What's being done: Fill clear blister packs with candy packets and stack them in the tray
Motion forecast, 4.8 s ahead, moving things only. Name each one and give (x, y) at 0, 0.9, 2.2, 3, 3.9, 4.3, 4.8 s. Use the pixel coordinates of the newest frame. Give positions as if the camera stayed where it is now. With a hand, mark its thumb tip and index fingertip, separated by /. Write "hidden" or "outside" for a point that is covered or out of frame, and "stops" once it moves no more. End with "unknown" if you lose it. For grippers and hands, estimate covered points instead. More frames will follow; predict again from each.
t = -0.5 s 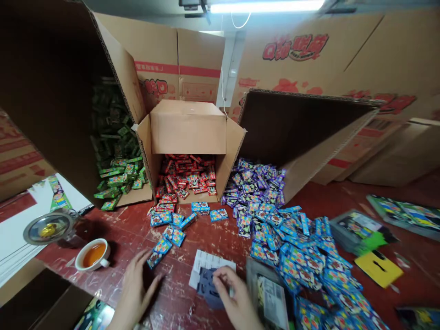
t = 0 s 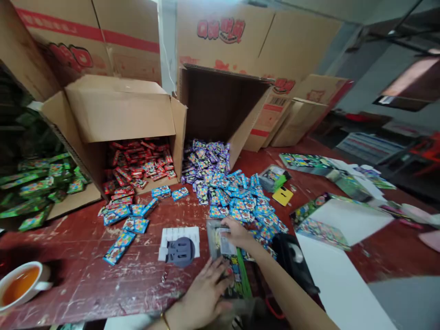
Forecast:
clear blister pack with green and black printed card: (230, 258) (188, 283) (168, 256) hidden (164, 295) stops
blue candy packet: hidden hidden hidden (212, 208) (171, 226) (174, 225) (182, 239)
left hand: (225, 308)/(236, 283) (187, 259)/(196, 254) (161, 242)/(157, 242) unknown
right hand: (222, 234)/(219, 229) (198, 250)/(202, 248) (166, 279)/(172, 256) (221, 201)/(220, 192) (162, 223)/(161, 216) (169, 221)/(171, 213) (171, 233)/(172, 230)

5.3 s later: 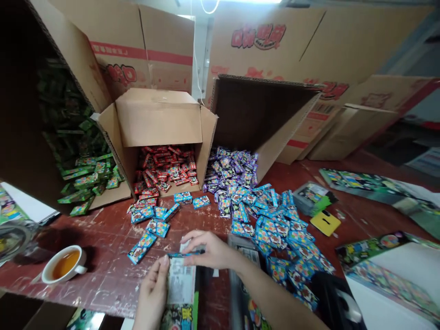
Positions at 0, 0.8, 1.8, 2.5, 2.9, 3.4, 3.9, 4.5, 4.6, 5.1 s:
clear blister pack with green and black printed card: (181, 301) (187, 306) (192, 307) (184, 301) (180, 323) (169, 304) (158, 274) (169, 327) outside outside
purple candy packet: hidden hidden hidden (189, 234) (190, 257) hidden hidden hidden hidden hidden
red candy packet: hidden hidden hidden hidden hidden hidden (163, 185) (175, 252) (175, 253) (174, 257)
left hand: (169, 256)/(174, 257) (185, 264)/(174, 257) (195, 267)/(180, 266) (191, 262)/(175, 259) (193, 275)/(173, 266) (172, 273)/(161, 272) (157, 258)/(148, 263) (176, 275)/(165, 272) (173, 277)/(163, 274) (176, 276)/(164, 268)
right hand: (183, 264)/(182, 253) (196, 270)/(199, 252) (209, 273)/(204, 262) (192, 228)/(189, 212) (189, 266)/(177, 249) (174, 254)/(174, 259) (167, 184)/(166, 184) (166, 255)/(162, 232) (166, 260)/(165, 229) (166, 257)/(162, 248)

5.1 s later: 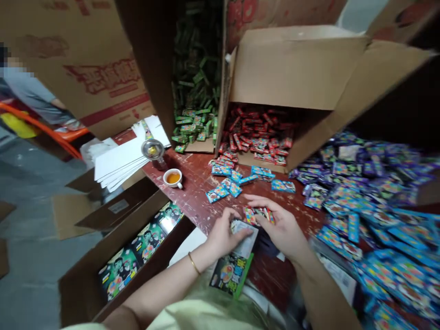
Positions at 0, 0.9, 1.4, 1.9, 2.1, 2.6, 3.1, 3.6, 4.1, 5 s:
clear blister pack with green and black printed card: (234, 260) (234, 254) (232, 251) (230, 250) (229, 247) (213, 213) (207, 204) (227, 246) (229, 255) (229, 256)
red candy packet: (258, 216) (251, 199) (246, 203) (243, 211) (232, 214) hidden hidden hidden hidden hidden
green candy packet: hidden hidden hidden hidden hidden hidden (204, 150) (239, 207) (247, 208) (239, 219)
left hand: (249, 231)/(239, 219) (246, 227)/(237, 220) (243, 221)/(231, 211) (243, 222)/(228, 213) (240, 220)/(227, 208) (214, 204)/(207, 207) (209, 193)/(202, 195) (235, 216)/(222, 208) (239, 223)/(229, 199) (238, 223)/(230, 216)
right hand: (249, 212)/(246, 203) (255, 193)/(260, 178) (240, 204)/(245, 187) (239, 213)/(239, 203) (237, 213)/(239, 215) (192, 157)/(189, 152) (205, 148)/(203, 146) (243, 205)/(238, 199) (251, 207)/(248, 201) (243, 225)/(240, 218)

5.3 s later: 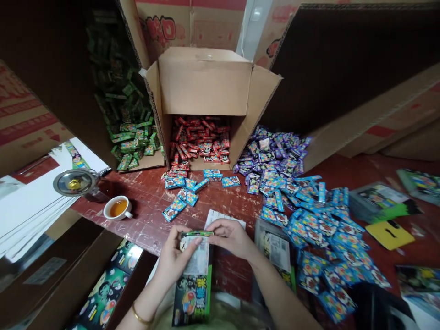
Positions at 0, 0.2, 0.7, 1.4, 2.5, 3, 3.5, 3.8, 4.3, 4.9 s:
clear blister pack with green and black printed card: (193, 279) (193, 278) (193, 282) (194, 284) (201, 275) (200, 275) (199, 276) (199, 279) (210, 239) (207, 276)
left hand: (197, 240)/(189, 234) (197, 240)/(188, 232) (197, 240)/(189, 232) (194, 242)/(192, 238) (209, 235)/(207, 236) (206, 232)/(202, 234) (212, 241)/(202, 233) (212, 241)/(201, 232) (179, 242)/(178, 216) (202, 243)/(187, 227)
right hand: (206, 244)/(207, 234) (210, 252)/(214, 232) (208, 250)/(209, 237) (201, 239)/(200, 239) (228, 219)/(233, 218) (225, 215)/(228, 203) (212, 226)/(218, 211) (204, 235)/(207, 217) (232, 224)/(237, 198) (218, 237)/(232, 223)

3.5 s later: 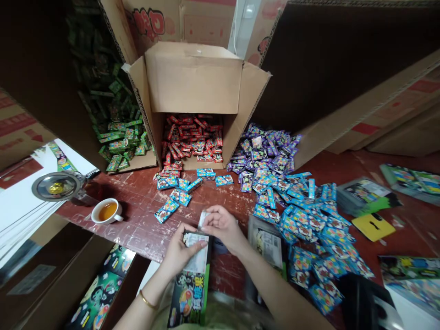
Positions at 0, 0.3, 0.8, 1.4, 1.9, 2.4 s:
clear blister pack with green and black printed card: (191, 279) (190, 282) (201, 241) (199, 278) (200, 282) (203, 282)
left hand: (204, 242)/(195, 234) (204, 242)/(194, 233) (169, 246)/(169, 219) (194, 245)/(179, 229) (196, 244)/(192, 238) (198, 235)/(202, 238)
right hand: (204, 227)/(210, 211) (196, 237)/(199, 218) (223, 224)/(229, 198) (210, 238)/(224, 224) (208, 238)/(221, 218) (213, 234)/(218, 216)

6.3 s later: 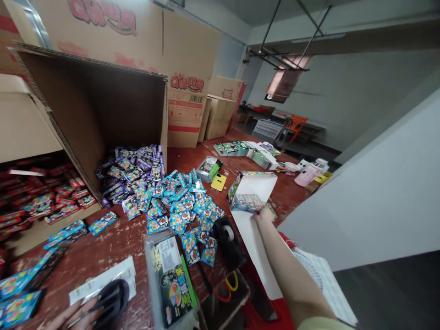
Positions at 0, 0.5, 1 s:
clear blister pack with green and black printed card: hidden (257, 204) (242, 197)

